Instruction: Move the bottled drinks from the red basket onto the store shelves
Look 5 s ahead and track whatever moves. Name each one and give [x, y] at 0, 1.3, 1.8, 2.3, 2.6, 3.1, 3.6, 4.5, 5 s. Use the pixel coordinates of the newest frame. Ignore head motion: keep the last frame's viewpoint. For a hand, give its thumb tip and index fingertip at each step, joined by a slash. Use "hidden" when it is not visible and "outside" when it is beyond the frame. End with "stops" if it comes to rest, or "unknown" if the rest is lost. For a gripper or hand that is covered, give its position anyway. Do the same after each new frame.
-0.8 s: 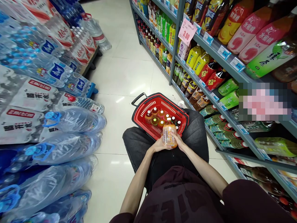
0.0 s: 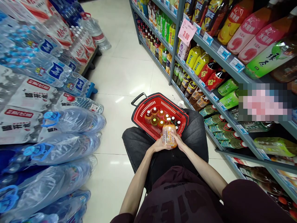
left hand: [170, 148]/[169, 135] [170, 148]/[169, 136] [170, 148]/[170, 137] [170, 150]/[168, 135] [169, 146]/[167, 133] [167, 145]/[166, 131] stops
right hand: [170, 133]/[169, 131] [171, 132]/[169, 132] [170, 133]/[168, 131] [171, 132]/[171, 129] [178, 126]/[170, 129] [173, 129]/[173, 126] [176, 129]/[171, 130] [174, 129]/[173, 128] unknown

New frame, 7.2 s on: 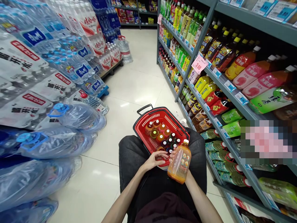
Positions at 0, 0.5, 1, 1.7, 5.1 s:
amber tea bottle with white cap: [180, 163] [177, 159] [185, 158] [196, 170] outside
left hand: [166, 163]/[168, 154] [168, 158]/[171, 152] [182, 169]/[176, 149] [178, 165]/[182, 160] unknown
right hand: [177, 149]/[174, 147] [183, 148]/[176, 147] [197, 145]/[184, 142] [218, 148]/[207, 153] [287, 113]/[295, 121]

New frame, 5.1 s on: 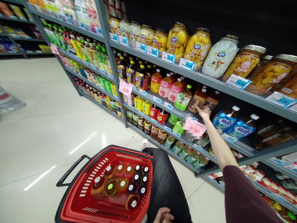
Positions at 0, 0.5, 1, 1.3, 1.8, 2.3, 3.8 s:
amber tea bottle with white cap: [198, 100] [192, 109] stops
green-label jasmine tea bottle: [144, 180] [144, 180] [144, 180] [144, 180] [144, 180] [144, 186] [151, 166]

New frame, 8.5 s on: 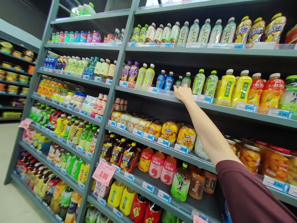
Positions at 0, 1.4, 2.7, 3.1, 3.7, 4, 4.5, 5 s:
right hand: [174, 86]/[179, 91] outside outside outside outside unknown

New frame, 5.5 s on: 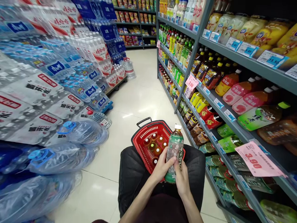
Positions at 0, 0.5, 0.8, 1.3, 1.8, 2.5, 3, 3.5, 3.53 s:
green-label jasmine tea bottle: [174, 155] [164, 153] [158, 157] [157, 158] [150, 165] [149, 165] [155, 164] [157, 164] [158, 164]
left hand: [175, 154]/[175, 147] [165, 151]/[167, 144] [149, 150]/[166, 151] [147, 154]/[164, 147] [139, 146]/[151, 144] [136, 147]/[149, 144] [134, 151]/[155, 139] [137, 155]/[146, 137] [137, 156]/[146, 137]
right hand: [174, 159]/[172, 151] [159, 172]/[168, 155] [155, 180]/[168, 162] [155, 179]/[167, 162] [158, 181]/[153, 182] [156, 180]/[155, 180] [162, 184]/[164, 170] [170, 171]/[154, 186] [170, 172]/[154, 185]

